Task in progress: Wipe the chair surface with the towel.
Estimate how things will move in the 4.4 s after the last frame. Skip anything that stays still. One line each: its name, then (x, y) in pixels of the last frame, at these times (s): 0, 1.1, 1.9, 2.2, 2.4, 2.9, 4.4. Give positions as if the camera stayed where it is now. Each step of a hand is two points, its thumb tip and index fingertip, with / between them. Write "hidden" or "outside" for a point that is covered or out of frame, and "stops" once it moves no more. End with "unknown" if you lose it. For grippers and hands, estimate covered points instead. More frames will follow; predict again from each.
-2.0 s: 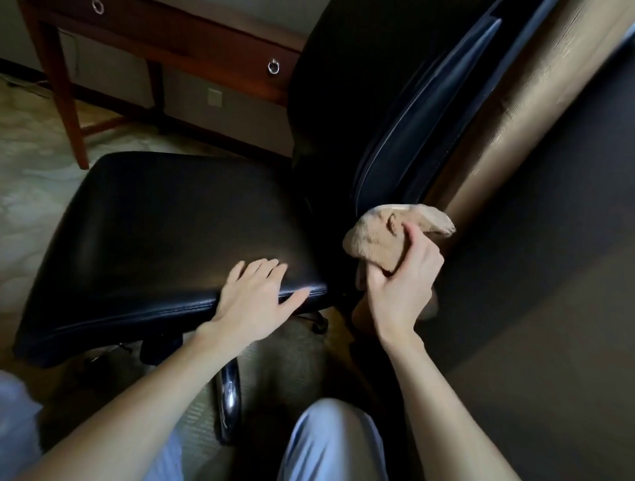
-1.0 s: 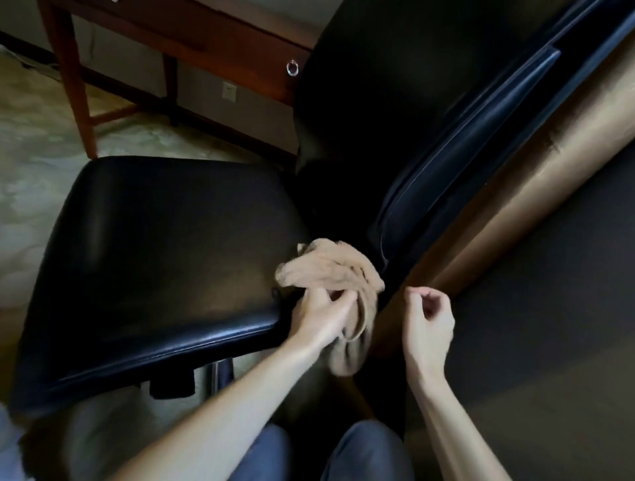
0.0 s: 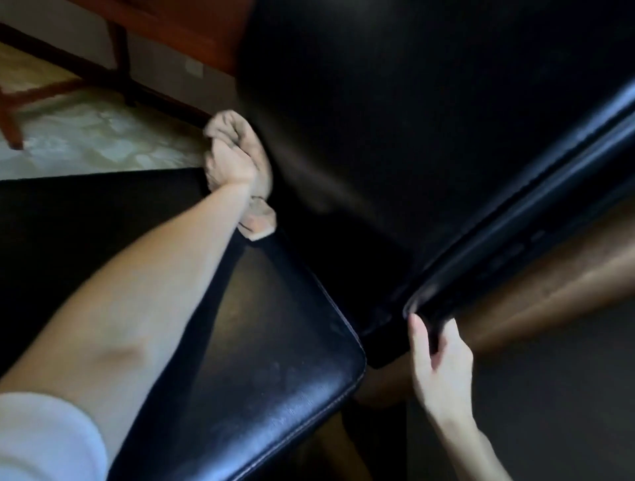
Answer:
brown towel: (243, 169) (377, 416) (256, 465) hidden hidden hidden hidden
black leather office chair: (317, 208) (317, 208) (317, 208) (317, 208) (317, 208) (317, 208) (290, 275)
left hand: (228, 141)/(229, 147) (370, 400)/(367, 404) outside/(308, 465) unknown
right hand: (436, 342)/(436, 349) (418, 367)/(428, 384) (409, 426)/(432, 457) outside outside unknown

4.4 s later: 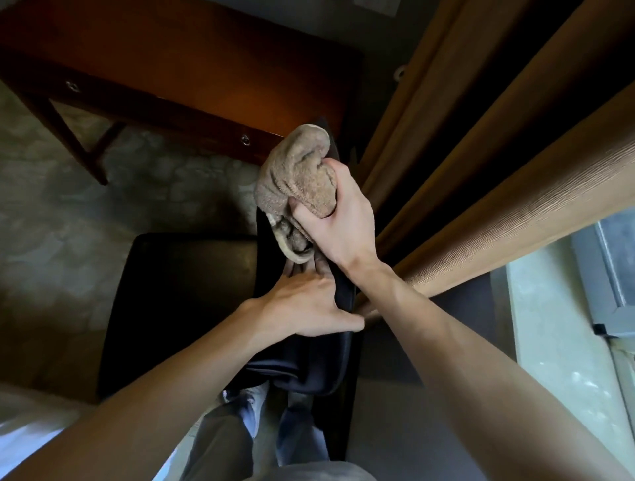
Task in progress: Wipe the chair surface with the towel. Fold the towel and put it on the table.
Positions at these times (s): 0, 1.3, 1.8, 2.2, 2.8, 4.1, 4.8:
brown towel: (296, 188) (32, 274) (23, 224) (39, 138) (125, 35) outside outside
black leather office chair: (273, 298) (60, 304) (46, 287) (62, 223) (121, 127) (77, 53) (77, 53)
left hand: (360, 321)/(317, 257) outside outside outside outside outside outside
right hand: (295, 200)/(320, 161) (10, 273)/(89, 242) (10, 223)/(76, 203) (29, 137)/(70, 118) (120, 31)/(152, 21) outside outside

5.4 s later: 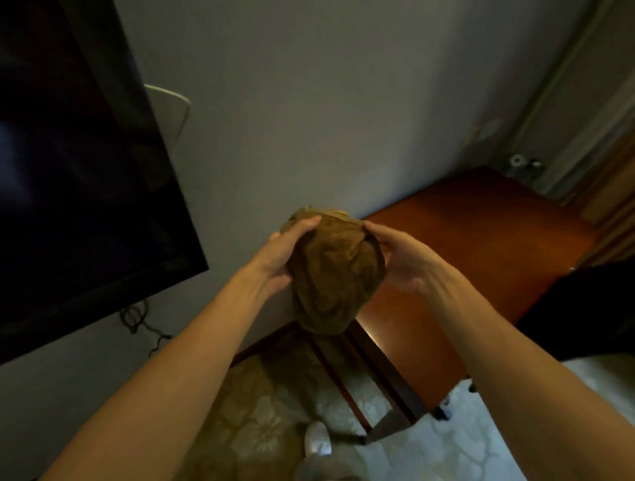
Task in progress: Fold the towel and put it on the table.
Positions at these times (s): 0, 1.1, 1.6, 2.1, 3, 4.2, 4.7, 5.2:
brown towel: (332, 270) (435, 214) (458, 202) (490, 200) (458, 195) (432, 241) (403, 278) (402, 283)
left hand: (320, 222)/(324, 227) (411, 212)/(419, 203) (439, 210)/(456, 189) (479, 227)/(468, 216) (447, 159)/(440, 165) (379, 228)/(380, 227) (380, 242)/(379, 240) (379, 250)/(364, 244)
right hand: (362, 226)/(347, 234) (467, 219)/(478, 187) (477, 202)/(473, 179) (506, 182)/(513, 184) (481, 218)/(489, 224) (459, 296)/(456, 287) (447, 305)/(445, 303) (446, 312)/(463, 320)

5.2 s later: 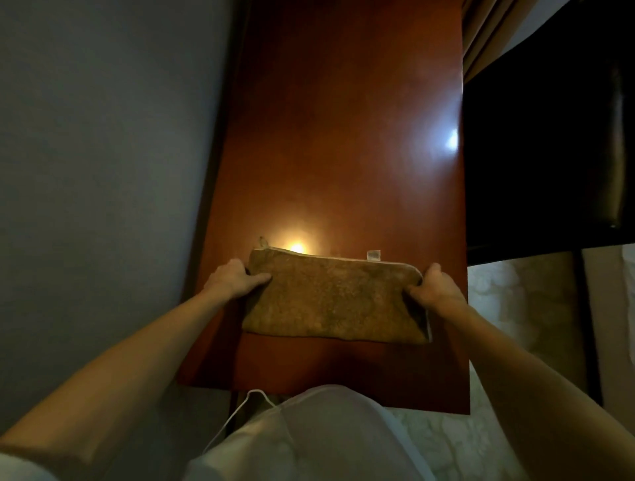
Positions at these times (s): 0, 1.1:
brown towel: (335, 296) (280, 298)
left hand: (272, 274)/(245, 281) (236, 271)/(247, 292)
right hand: (408, 289)/(425, 275) (274, 298)/(283, 275)

